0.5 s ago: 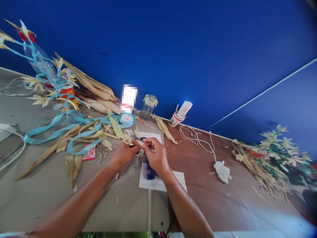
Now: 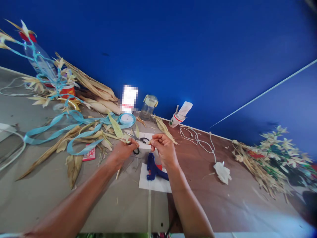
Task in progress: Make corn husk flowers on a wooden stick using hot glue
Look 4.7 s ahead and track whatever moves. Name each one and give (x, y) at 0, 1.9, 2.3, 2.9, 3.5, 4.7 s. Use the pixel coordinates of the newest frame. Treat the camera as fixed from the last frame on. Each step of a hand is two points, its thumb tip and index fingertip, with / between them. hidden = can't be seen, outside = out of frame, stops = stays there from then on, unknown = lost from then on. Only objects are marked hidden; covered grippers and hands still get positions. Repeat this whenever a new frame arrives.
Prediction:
right hand: (151, 141)/(154, 138) (147, 143)/(149, 139) (152, 141)/(154, 137) (145, 147)/(146, 144) (156, 139)/(156, 142) (147, 139)/(145, 144)

